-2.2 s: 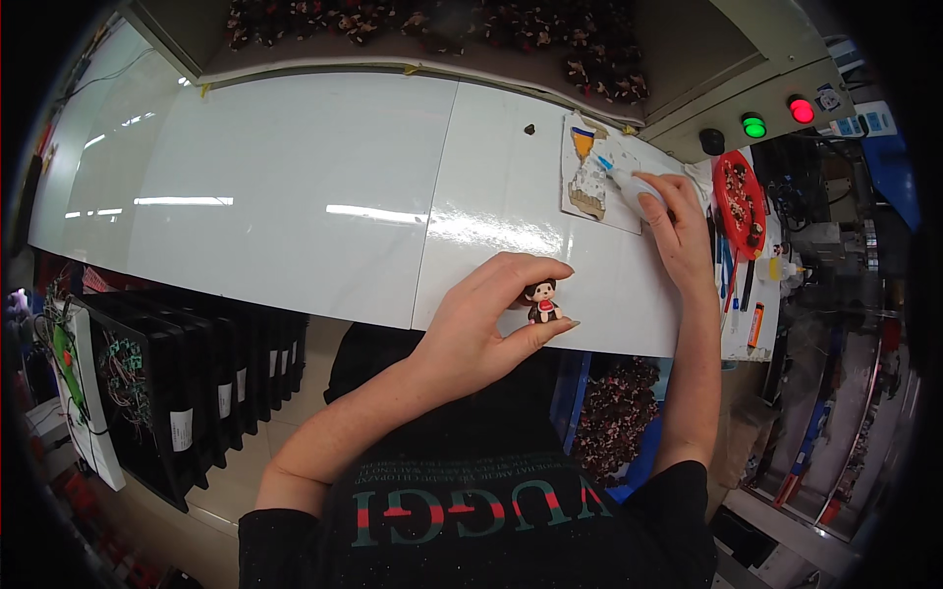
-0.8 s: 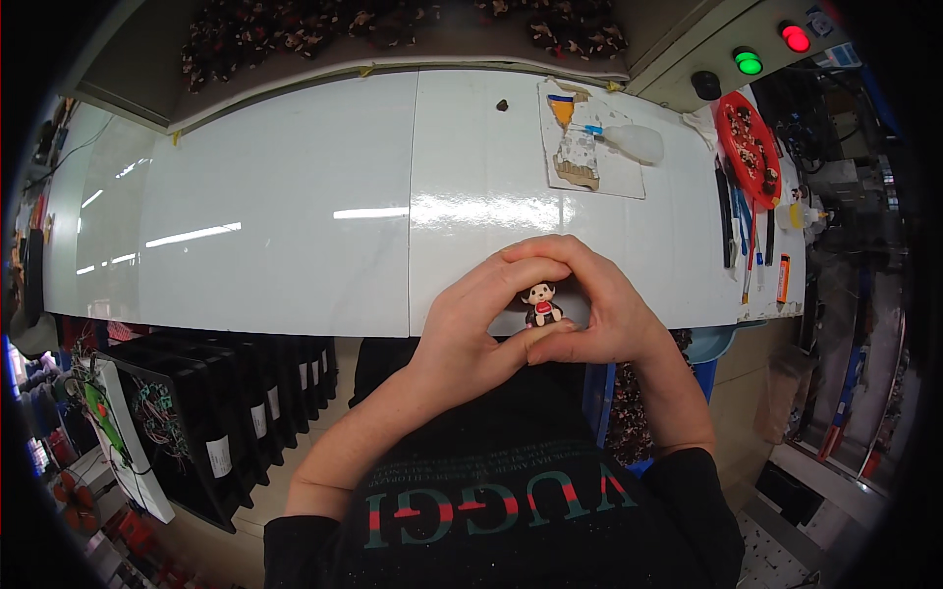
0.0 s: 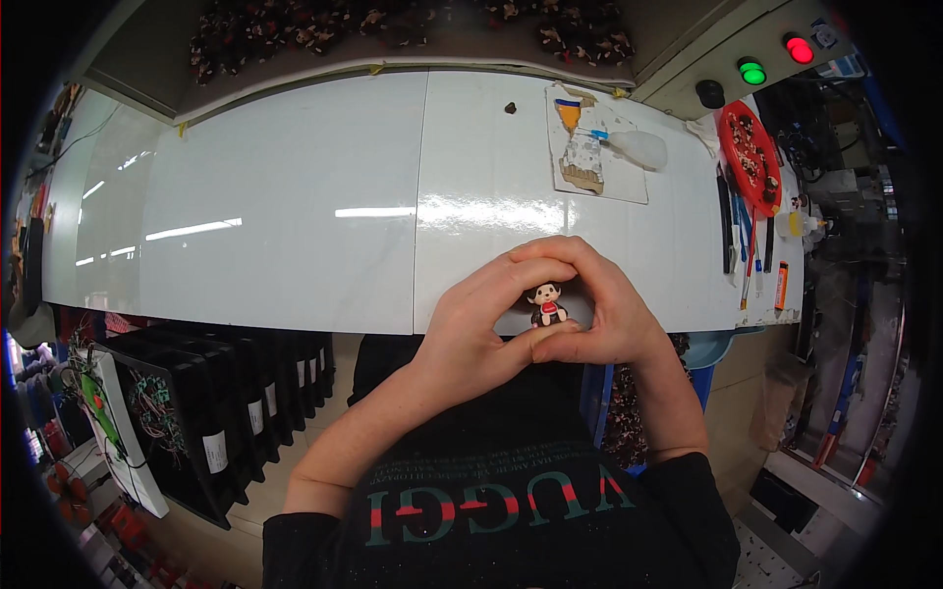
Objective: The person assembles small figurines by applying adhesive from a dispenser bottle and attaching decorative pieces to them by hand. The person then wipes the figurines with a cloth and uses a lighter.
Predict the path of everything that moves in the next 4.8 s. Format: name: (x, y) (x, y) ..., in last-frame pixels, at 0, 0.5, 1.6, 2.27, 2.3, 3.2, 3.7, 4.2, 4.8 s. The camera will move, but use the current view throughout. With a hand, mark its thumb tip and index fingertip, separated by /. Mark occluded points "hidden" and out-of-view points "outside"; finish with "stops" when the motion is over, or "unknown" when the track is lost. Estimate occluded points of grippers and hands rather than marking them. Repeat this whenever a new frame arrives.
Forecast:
brown-haired figurine with red bib: (547, 303) (537, 299) (544, 297) (542, 292) (543, 293) (545, 300) (537, 301) (535, 301) (556, 272)
left hand: (564, 331)/(562, 272) (547, 335)/(549, 275) (549, 341)/(555, 282) (547, 330)/(559, 271) (547, 330)/(559, 271) (560, 329)/(563, 270) (553, 330)/(554, 270) (550, 330)/(552, 269) (571, 304)/(571, 231)

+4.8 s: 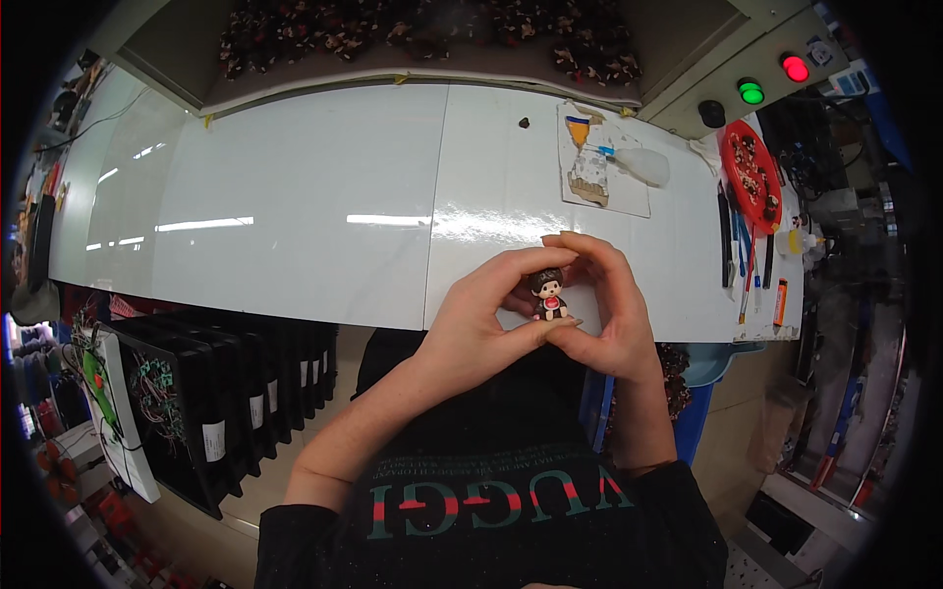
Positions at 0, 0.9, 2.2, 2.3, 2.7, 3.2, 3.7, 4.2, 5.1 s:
brown-haired figurine with red bib: (550, 296) (560, 285) (559, 282) (545, 285) (540, 289) (563, 283) (566, 296) stops
squeeze bottle with yellow tip and band: (802, 240) (802, 240) (802, 240) (802, 240) (802, 240) (816, 242) (682, 301) (662, 297) (691, 296)
left hand: (562, 326)/(565, 258) (540, 314)/(562, 238) (557, 299)/(562, 220) (553, 316)/(550, 231) (556, 318)/(555, 256) (571, 313)/(576, 255) (583, 325)/(583, 269) stops
right hand: (541, 337)/(562, 238) (553, 319)/(577, 239) (552, 317)/(562, 253) (546, 315)/(561, 262) (819, 248)/(830, 259) (808, 232)/(811, 227) (661, 320)/(693, 262) (666, 310)/(669, 259) (664, 316)/(693, 256)

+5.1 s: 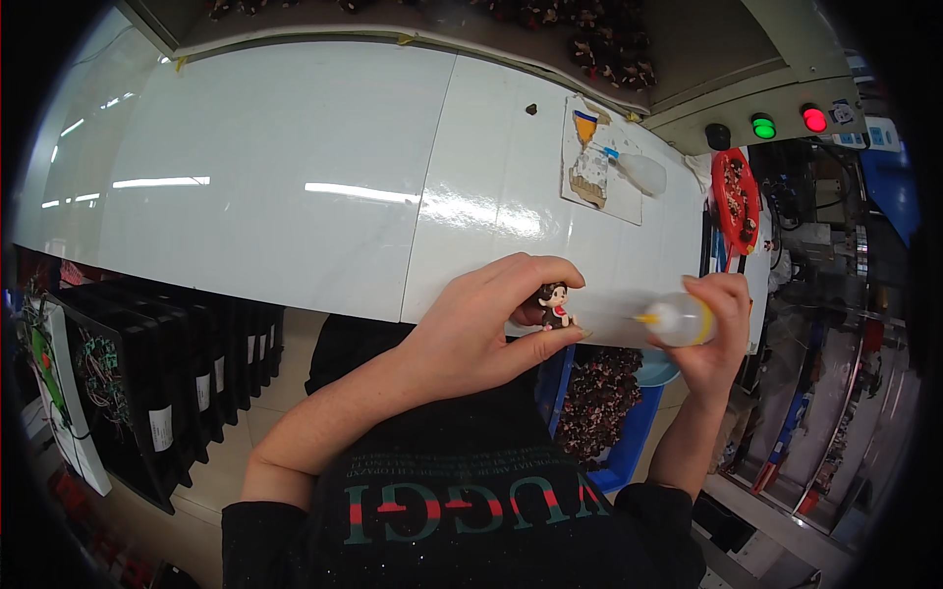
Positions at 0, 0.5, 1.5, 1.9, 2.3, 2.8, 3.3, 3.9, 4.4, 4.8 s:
brown-haired figurine with red bib: (554, 305) (536, 313) (554, 314) (557, 309) (557, 307) (562, 306) (563, 304) (570, 302) (570, 305) hidden
squeeze bottle with yellow tip and band: (678, 320) (793, 267) (775, 256) stops
left hand: (564, 338)/(576, 284) (552, 341)/(558, 292) (562, 345)/(571, 292) (566, 338)/(573, 286) (566, 335)/(571, 284) (585, 334)/(576, 282) (586, 338)/(578, 278) (552, 292)/(563, 275) (559, 284)/(568, 272) (531, 227)/(553, 197)
right hand: (645, 334)/(686, 280) (786, 255)/(791, 256) (528, 336)/(576, 304) (526, 316)/(575, 303) (527, 321)/(576, 305) (542, 335)/(581, 312) (548, 336)/(584, 301) (538, 340)/(589, 293) (543, 340)/(590, 292) (706, 433)/(731, 416)

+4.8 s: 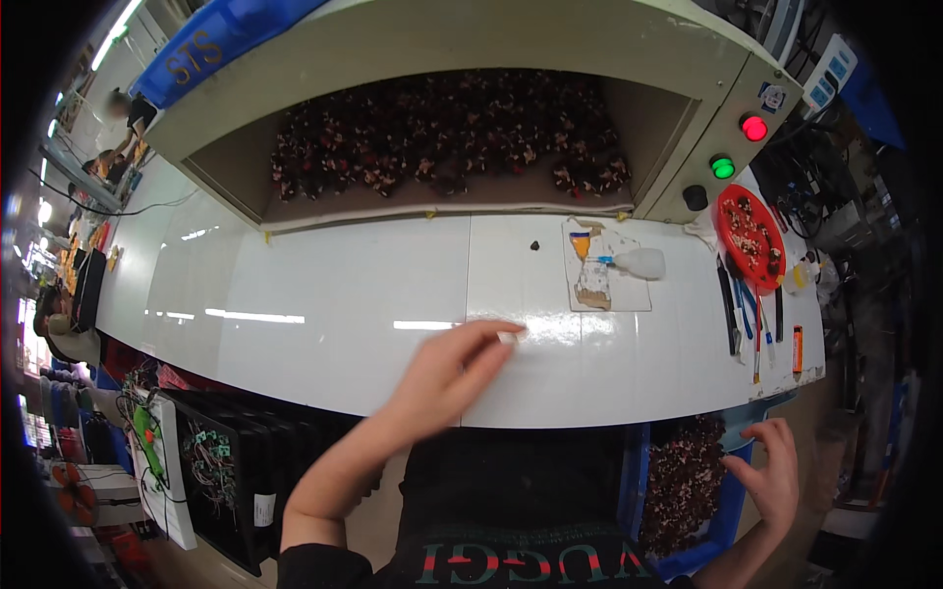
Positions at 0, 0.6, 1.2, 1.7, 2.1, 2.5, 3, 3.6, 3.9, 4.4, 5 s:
brown-haired figurine with red bow: hidden hidden (577, 254) (590, 370) (577, 367) (585, 374) (570, 380) (563, 379) (562, 382) (557, 386) (558, 391)
left hand: (505, 345)/(519, 327) (520, 95)/(516, 72) (556, 260)/(558, 244) (586, 389)/(580, 352) (585, 387)/(572, 339) (572, 379)/(574, 339) (553, 390)/(568, 350) (545, 378)/(556, 350) (540, 377)/(556, 355) (540, 389)/(547, 360) (543, 390)/(549, 366)
right hand: (722, 459)/(742, 439) (611, 367)/(618, 361) (611, 370)/(624, 349) (605, 374)/(607, 354) (584, 397)/(596, 373) (577, 396)/(598, 376) (565, 397)/(579, 380) (558, 399)/(571, 382) (557, 398)/(571, 382) (556, 401)/(567, 388) (558, 407)/(569, 393)

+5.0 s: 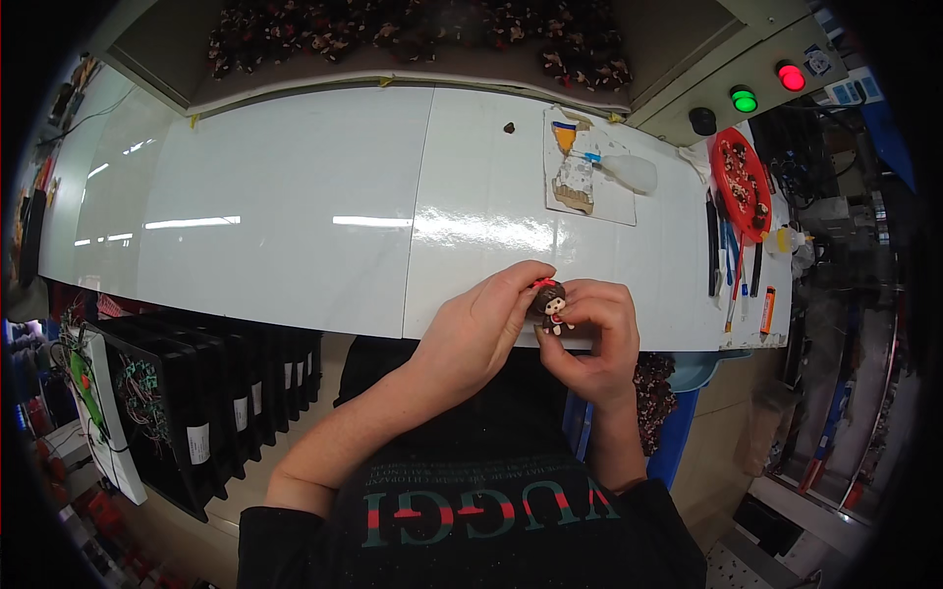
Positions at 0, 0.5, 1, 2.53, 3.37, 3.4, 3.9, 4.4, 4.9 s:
brown-haired figurine with red bow: (551, 305) (571, 294) (599, 278) (539, 269) (537, 275) (536, 276) (534, 273) (532, 271) (545, 278)
glue bottle with blue needle tip: (628, 171) (628, 171) (628, 171) (644, 173) (634, 298) (634, 298) (630, 300) (665, 241) (626, 178)
left hand: (531, 302)/(542, 269) (551, 279)/(572, 262) (572, 258)/(590, 230) (516, 257)/(543, 230) stops
right hand: (543, 327)/(567, 310) (560, 328)/(588, 298) (710, 281)/(741, 244) (652, 192)/(661, 167) (614, 323)/(639, 281) (613, 322)/(638, 281) (607, 321)/(634, 284) (660, 248)/(663, 234) (657, 182)/(657, 177)

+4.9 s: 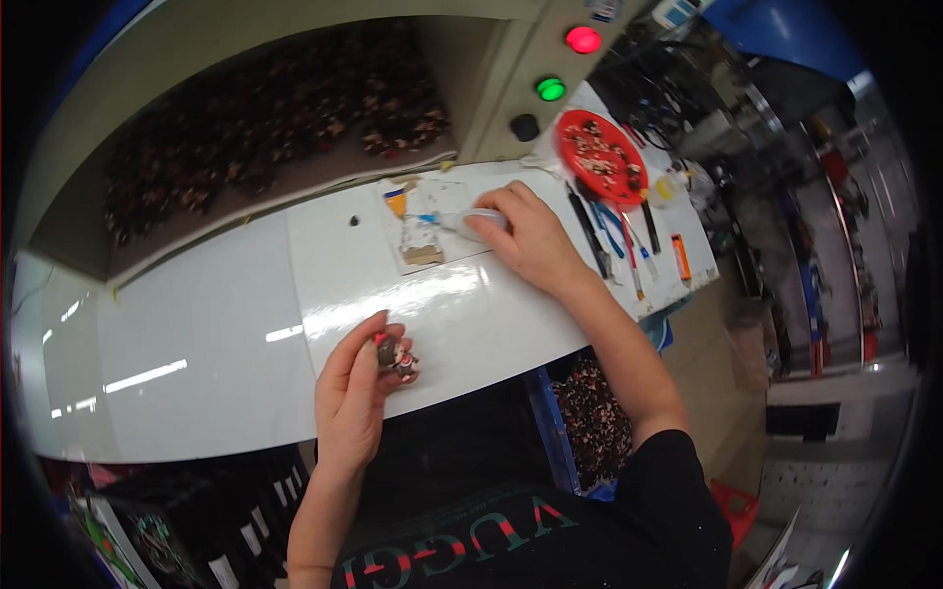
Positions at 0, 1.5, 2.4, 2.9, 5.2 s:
small white wiping cloth: hidden (382, 332) (463, 312) hidden hidden
left hand: (364, 346)/(381, 317) (366, 350)/(380, 325) (387, 362)/(389, 321) (399, 377)/(402, 335) unknown
right hand: (486, 221)/(490, 214) (415, 354)/(378, 331) (473, 317)/(465, 300) (418, 350)/(404, 344) unknown

